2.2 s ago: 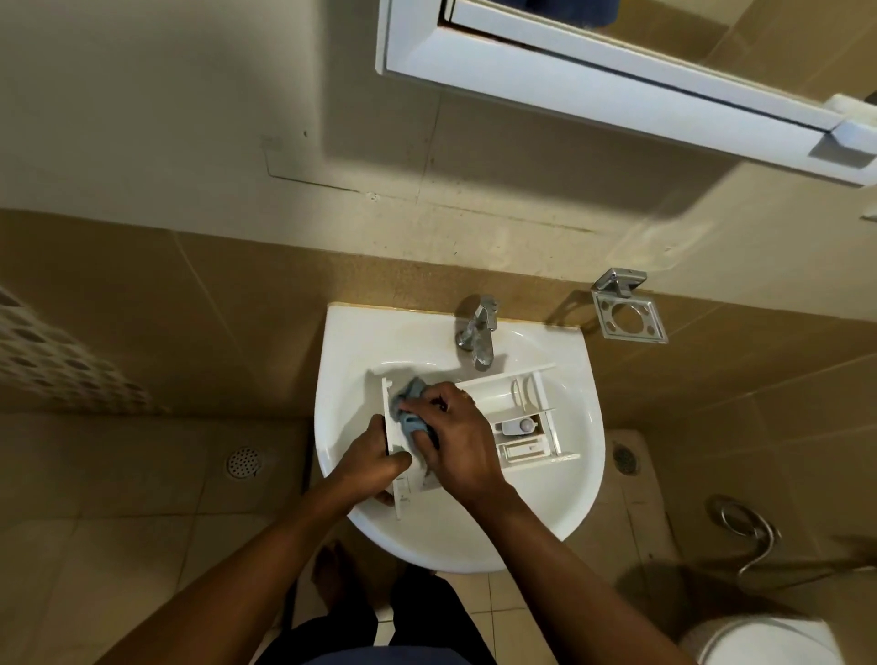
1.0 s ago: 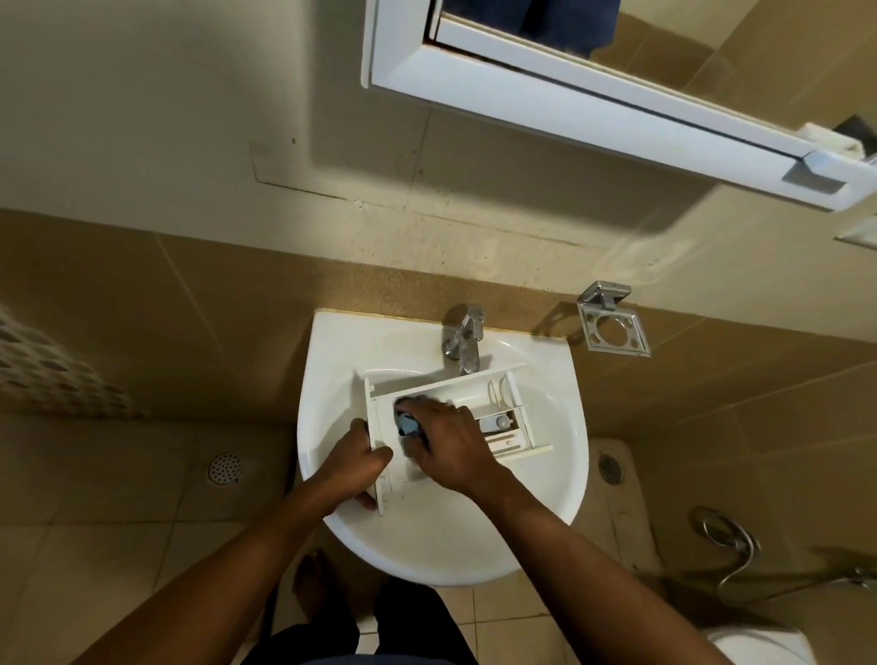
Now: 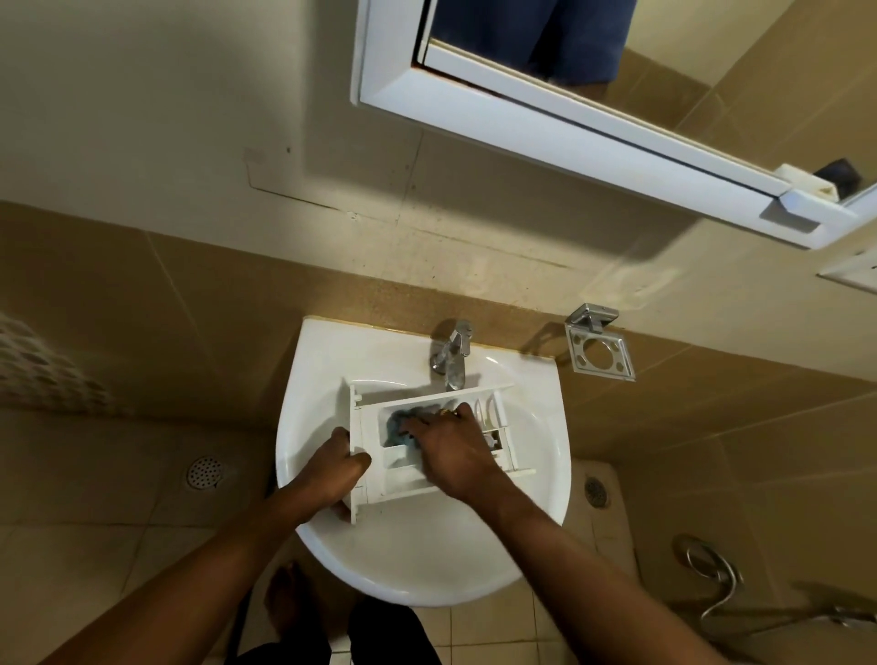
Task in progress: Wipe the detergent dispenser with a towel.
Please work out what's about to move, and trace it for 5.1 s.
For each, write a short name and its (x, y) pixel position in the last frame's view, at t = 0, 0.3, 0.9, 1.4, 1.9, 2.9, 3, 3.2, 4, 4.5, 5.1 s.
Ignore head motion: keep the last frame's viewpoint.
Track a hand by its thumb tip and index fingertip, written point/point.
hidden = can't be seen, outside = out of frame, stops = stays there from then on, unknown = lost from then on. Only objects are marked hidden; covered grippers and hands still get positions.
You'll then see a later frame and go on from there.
white plastic detergent dispenser drawer: (432, 444) (430, 444) (441, 467) (443, 452) (441, 454) (444, 461) (445, 459) (448, 473) (466, 470) (450, 485) (456, 457)
small blue towel: (403, 426) (443, 419) (435, 442) (408, 449) (518, 418) (557, 475) (565, 444) (476, 405) (406, 473) (464, 465) (452, 491)
left hand: (362, 460)/(361, 451) (361, 458)/(359, 454) (371, 461)/(368, 454) (369, 462)/(365, 446) (364, 460)/(365, 446) (369, 453)/(373, 434) (371, 456)/(375, 436) (377, 460)/(381, 444) (413, 496)/(391, 454) (413, 510)/(394, 462) (363, 486)/(394, 455)
right hand: (427, 460)/(404, 430) (454, 446)/(452, 434) (440, 452)/(440, 443) (417, 465)/(402, 445) (535, 411)/(516, 404) (539, 435)/(538, 448) (566, 404)/(561, 418) (489, 418)/(480, 400) (420, 494)/(401, 489) (500, 447)/(485, 455) (484, 462)/(481, 444)

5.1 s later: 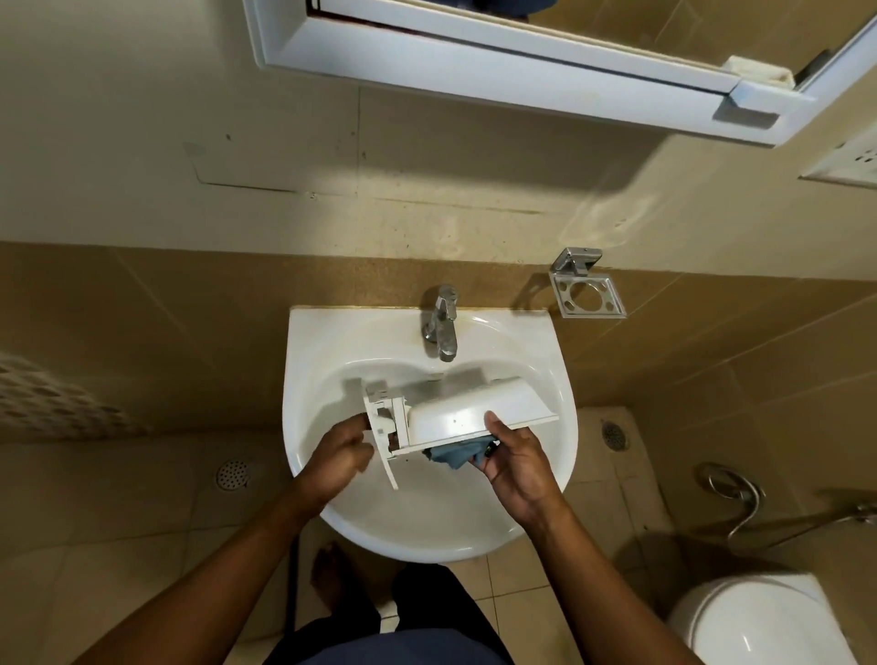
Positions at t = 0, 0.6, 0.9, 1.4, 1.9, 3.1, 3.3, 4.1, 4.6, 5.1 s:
white plastic detergent dispenser drawer: (458, 418) (443, 427) (437, 419) (435, 439) (441, 442) (444, 415) (451, 417) (432, 437) (437, 434) (437, 424)
small blue towel: (459, 451) (459, 473) (504, 475) (462, 432) (436, 417) (457, 407) (428, 433) (424, 447) (422, 451) (507, 412)
left hand: (370, 459)/(397, 426) (372, 422)/(376, 436) (360, 401)/(362, 422) (375, 412)/(363, 423) (375, 408)/(364, 412) (372, 402)/(386, 429) (371, 410)/(383, 432) (368, 416)/(361, 410) (381, 380)/(370, 416) (366, 390)/(358, 408)
right hand: (485, 419)/(481, 402) (479, 434)/(470, 430) (505, 426)/(510, 438) (418, 448)/(408, 439) (433, 448)/(429, 436) (445, 435)/(455, 408) (422, 461)/(423, 429) (420, 454)/(412, 433) (417, 451)/(413, 428) (516, 415)/(515, 408)

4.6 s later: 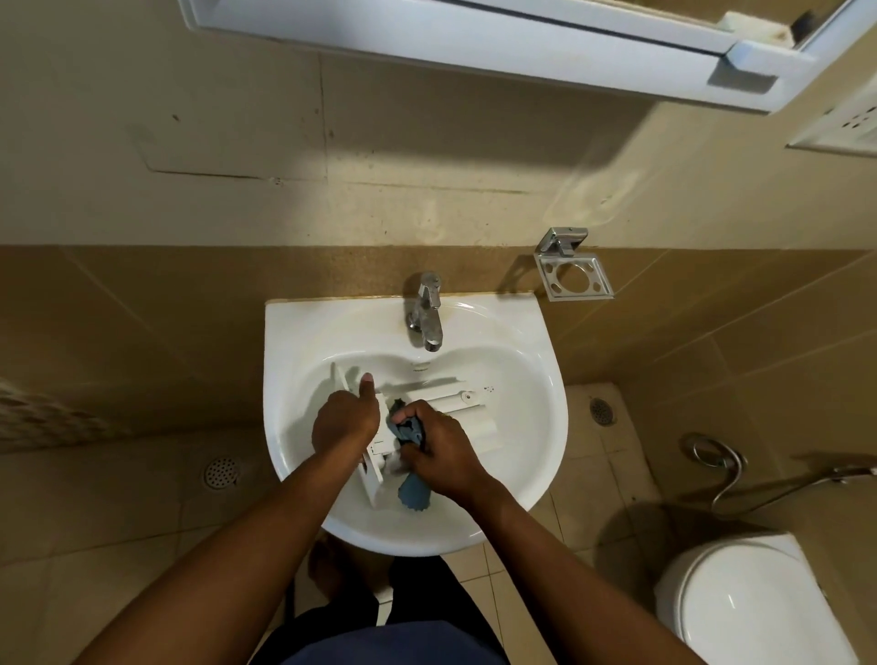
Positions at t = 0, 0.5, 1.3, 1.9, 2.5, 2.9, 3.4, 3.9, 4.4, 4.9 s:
small blue towel: (410, 446) (495, 400) (506, 399) (440, 393) (410, 391) (480, 401) (422, 391) (431, 391) (470, 400) (511, 371)
left hand: (364, 375)/(355, 411) (349, 386)/(342, 405) (365, 410)/(363, 400) (359, 410)/(361, 403) (360, 402)/(358, 399) (360, 402)/(362, 395) (366, 408)/(365, 394) (365, 410)/(363, 396) (361, 412)/(358, 404) (362, 401)/(357, 396)
right hand: (405, 447)/(400, 423) (504, 403)/(503, 396) (512, 400)/(511, 385) (448, 401)/(442, 387) (417, 402)/(398, 382) (482, 407)/(478, 394) (429, 401)/(407, 376) (410, 397)/(389, 381) (476, 413)/(457, 384) (520, 377)/(515, 358)

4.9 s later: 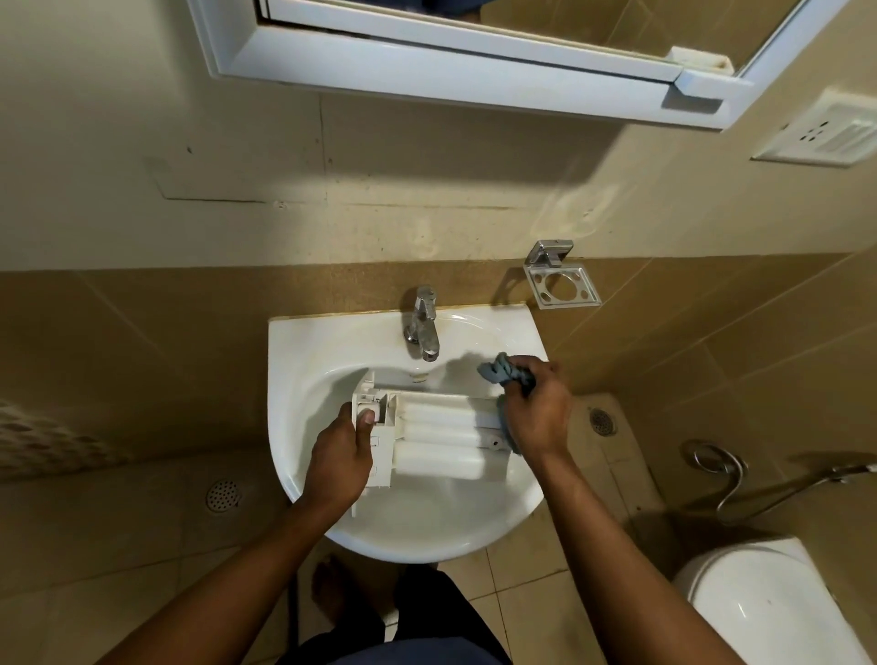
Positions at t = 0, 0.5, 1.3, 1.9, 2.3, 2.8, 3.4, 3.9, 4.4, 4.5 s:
white plastic detergent dispenser drawer: (433, 436) (432, 436) (431, 436) (438, 434) (436, 432) (438, 428) (434, 433) (427, 431) (409, 425) (409, 422)
small blue towel: (506, 377) (475, 414) (405, 403) (523, 406) (399, 393) (512, 405) (482, 411) (408, 431) (412, 446) (396, 452)
left hand: (364, 410)/(358, 406) (368, 409)/(365, 407) (371, 408)/(367, 402) (367, 399)/(366, 401) (369, 398)/(365, 398) (373, 395)/(371, 405) (373, 394)/(364, 413) (362, 388)/(358, 417) (347, 395)/(349, 422) (346, 396)/(347, 424)
right hand: (515, 383)/(509, 364) (507, 403)/(489, 391) (419, 414)/(400, 400) (522, 409)/(511, 403) (404, 412)/(395, 387) (509, 423)/(510, 398) (482, 419)/(479, 411) (410, 444)/(409, 421) (412, 452)/(403, 431) (397, 459)/(382, 437)

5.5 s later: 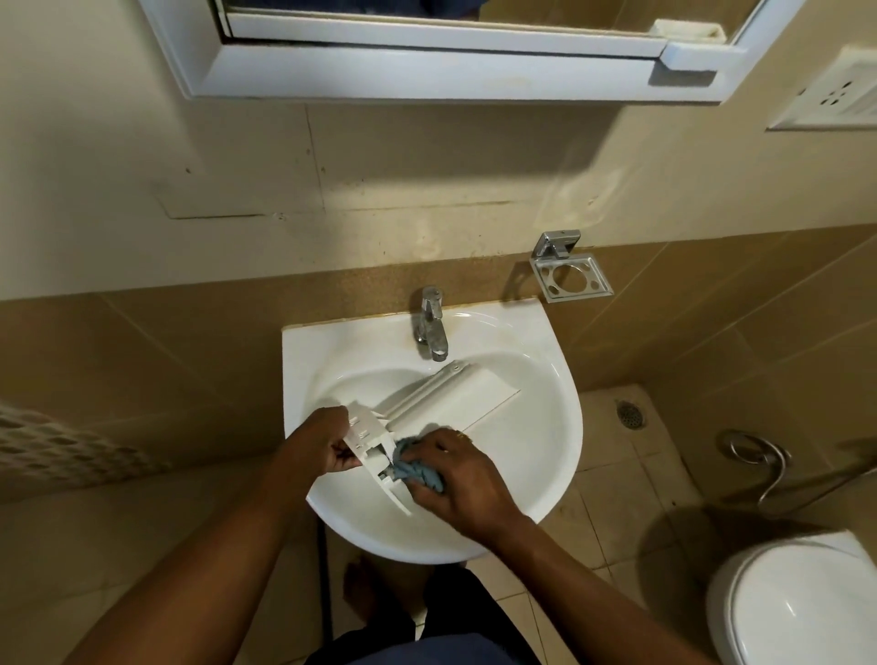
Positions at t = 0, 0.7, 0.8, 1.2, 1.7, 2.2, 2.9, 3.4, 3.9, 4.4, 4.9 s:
white plastic detergent dispenser drawer: (428, 420) (420, 421) (417, 429) (411, 435) (430, 441) (434, 445) (432, 444) (430, 428) (432, 433) (417, 418) (435, 416)
small blue towel: (415, 468) (510, 395) (527, 388) (511, 422) (453, 423) (404, 411) (441, 414) (508, 414) (513, 425) (489, 405) (505, 408)
left hand: (353, 426)/(364, 439) (345, 416)/(357, 437) (344, 413)/(353, 437) (330, 393)/(337, 412) (372, 387)/(380, 393) (359, 378)/(374, 386) (376, 388)/(380, 404) (363, 411)/(368, 403) (363, 414)/(371, 401) (354, 377)/(372, 444) (373, 409)/(366, 433)
right hand: (408, 485)/(404, 456) (514, 401)/(523, 379) (532, 388)/(538, 371) (503, 417)/(509, 406) (449, 429)/(447, 412) (397, 429)/(392, 402) (441, 418)/(436, 398) (500, 403)/(496, 398) (488, 435)/(485, 415) (495, 424)/(472, 406) (498, 422)/(493, 399)

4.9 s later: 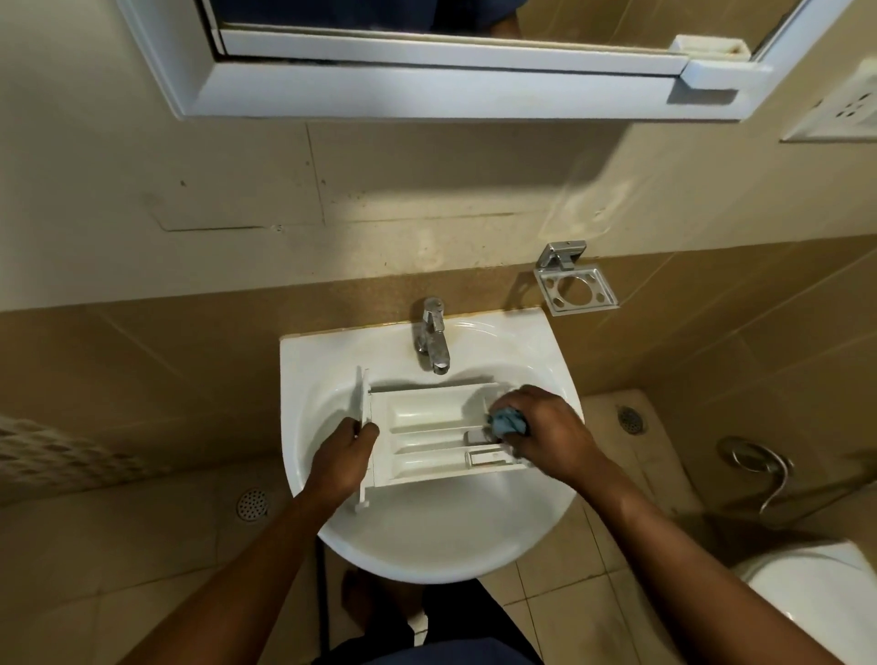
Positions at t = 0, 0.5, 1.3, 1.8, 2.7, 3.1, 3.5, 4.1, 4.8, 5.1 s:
white plastic detergent dispenser drawer: (436, 433) (445, 449) (447, 433) stops
small blue towel: (507, 424) (452, 431) (514, 433) (491, 389) (494, 326) (497, 366) (515, 378) (506, 334) (507, 346) (496, 329)
left hand: (372, 423)/(365, 449) (386, 433)/(381, 442) (399, 421)/(384, 441) (461, 349)/(454, 344) (462, 280)/(473, 278) (487, 318)/(480, 276) (512, 306)/(532, 297) (493, 279)/(524, 275) (481, 317)/(487, 285) (490, 295)/(510, 253)
right hand: (500, 439)/(495, 414) (452, 434)/(447, 430) (520, 404)/(508, 400) (520, 370)/(491, 352) (524, 318)/(526, 269) (536, 342)/(534, 312) (539, 360)/(533, 328) (589, 292)/(496, 315) (535, 343)/(543, 285) (544, 328)/(549, 312)

